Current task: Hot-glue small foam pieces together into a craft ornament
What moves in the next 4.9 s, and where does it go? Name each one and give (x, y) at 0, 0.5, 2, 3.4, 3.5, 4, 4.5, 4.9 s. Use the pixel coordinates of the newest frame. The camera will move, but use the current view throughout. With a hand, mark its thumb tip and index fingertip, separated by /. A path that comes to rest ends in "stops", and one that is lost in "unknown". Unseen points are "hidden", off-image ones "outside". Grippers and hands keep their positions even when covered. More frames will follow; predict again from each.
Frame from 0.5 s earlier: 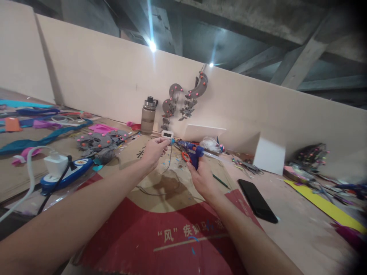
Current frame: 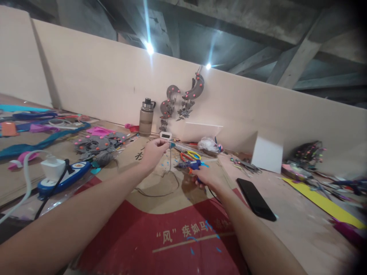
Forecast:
blue hot glue gun: (194, 165) hidden (186, 169) (186, 169) (186, 169) (186, 169) (188, 169) (196, 150)
small blue foam piece with gray cord: (173, 144) (182, 156) (187, 161) (186, 161) (185, 161) (161, 140) (156, 134) (164, 138)
left hand: (170, 144)/(170, 146) (181, 156)/(182, 156) (184, 161)/(188, 159) (186, 164)/(185, 168) (184, 163)/(184, 168) (160, 139)/(160, 141) (154, 133)/(154, 134) (164, 138)/(162, 139)
right hand: (190, 169)/(195, 173) (183, 161)/(188, 157) (190, 160)/(190, 163) (188, 163)/(187, 166) (187, 163)/(186, 166) (164, 185)/(161, 189) (189, 178)/(197, 181) (192, 162)/(193, 155)

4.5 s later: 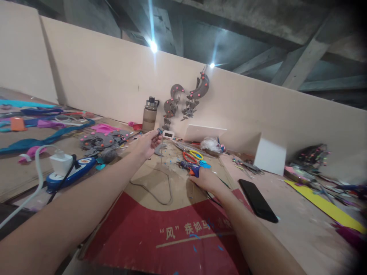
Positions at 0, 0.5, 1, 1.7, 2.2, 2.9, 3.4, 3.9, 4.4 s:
blue hot glue gun: (191, 168) (200, 150) (194, 150) (193, 149) (197, 151) (189, 166) stops
small blue foam piece with gray cord: (160, 132) (168, 137) (173, 140) (173, 141) (173, 142) (184, 153) (189, 156) (188, 156) (192, 159)
left hand: (158, 132)/(158, 132) (168, 137)/(166, 138) (172, 140)/(172, 142) (173, 141)/(173, 144) (172, 141)/(172, 144) (183, 152)/(184, 153) (187, 156)/(186, 158) (186, 157)/(186, 161) (190, 161)/(193, 161)
right hand: (192, 177)/(199, 180) (196, 161)/(196, 155) (191, 160)/(190, 155) (191, 161)/(191, 152) (193, 160)/(194, 154) (189, 160)/(194, 156) (191, 156)/(192, 157) (191, 158)/(188, 158) (194, 159)/(193, 163)

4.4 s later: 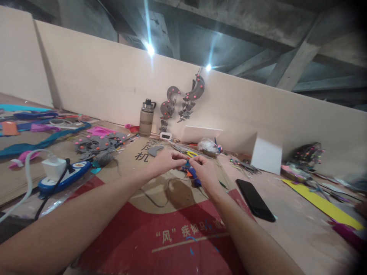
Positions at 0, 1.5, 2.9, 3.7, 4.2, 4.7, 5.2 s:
blue hot glue gun: (190, 172) (190, 172) (188, 170) (188, 160) (189, 153) stops
small blue foam piece with gray cord: (188, 160) (181, 159) (162, 138) (169, 146) (172, 148) stops
left hand: (187, 162)/(190, 162) (179, 158)/(179, 161) (161, 138)/(160, 139) (168, 146)/(166, 148) (171, 148)/(170, 151) stops
right hand: (190, 160)/(190, 164) (186, 163)/(185, 161) (188, 177)/(193, 178) unknown

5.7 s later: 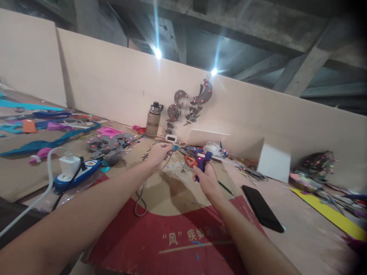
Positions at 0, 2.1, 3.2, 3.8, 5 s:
small blue foam piece with gray cord: (175, 148) (195, 162) (191, 164) (192, 166) (154, 135)
left hand: (174, 148)/(173, 150) (194, 163)/(195, 162) (189, 164)/(189, 166) (190, 167)/(191, 169) (153, 136)/(151, 136)

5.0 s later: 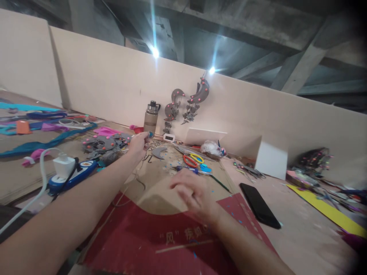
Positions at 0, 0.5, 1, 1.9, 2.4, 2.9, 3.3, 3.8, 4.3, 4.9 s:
blue hot glue gun: (193, 171) (190, 171) (196, 155) (193, 156) (192, 156) (195, 162) (189, 172) stops
small blue foam piece with gray cord: (151, 134) (164, 138) (172, 147) (176, 150) (176, 151) (171, 144) (180, 152) (188, 157) (188, 158) (191, 162)
left hand: (150, 135)/(148, 135) (165, 138)/(163, 140) (173, 147)/(171, 150) (175, 149)/(173, 151) (175, 150)/(174, 153) (170, 144)/(169, 147) (178, 151)/(179, 152) (185, 156)/(186, 157) (187, 157)/(186, 158) (192, 163)/(192, 162)
right hand: (177, 186)/(169, 187) (193, 179)/(194, 177) (191, 165)/(190, 159) (190, 166)/(191, 158) (190, 166)/(191, 159) (191, 171)/(192, 172) (192, 163)/(194, 164) (191, 159)/(192, 162) (192, 159)/(192, 163) (193, 161)/(193, 164)

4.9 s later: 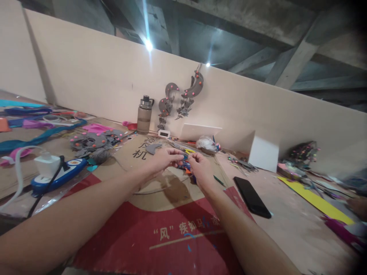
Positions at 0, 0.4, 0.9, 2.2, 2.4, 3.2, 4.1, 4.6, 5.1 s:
blue hot glue gun: (186, 167) (186, 167) (186, 167) (186, 167) (186, 167) (186, 167) (188, 164) (193, 151) (189, 147)
small blue foam piece with gray cord: (186, 157) (185, 159) (183, 162) (181, 159) (184, 160) (163, 143) (157, 133) (167, 140) (169, 142)
left hand: (186, 158)/(186, 157) (183, 159)/(186, 158) (181, 161)/(181, 164) (180, 161)/(181, 163) (183, 162)/(182, 165) (163, 142)/(163, 145) (157, 133)/(156, 135) (167, 140)/(166, 143) (169, 142)/(167, 147)
right hand: (188, 156)/(188, 160) (188, 159)/(187, 161) (185, 161)/(185, 165) (183, 162)/(182, 162) (185, 161)/(185, 164) (177, 167)/(172, 168) (188, 171)/(192, 168) (192, 164)/(190, 160) (186, 159)/(185, 157)

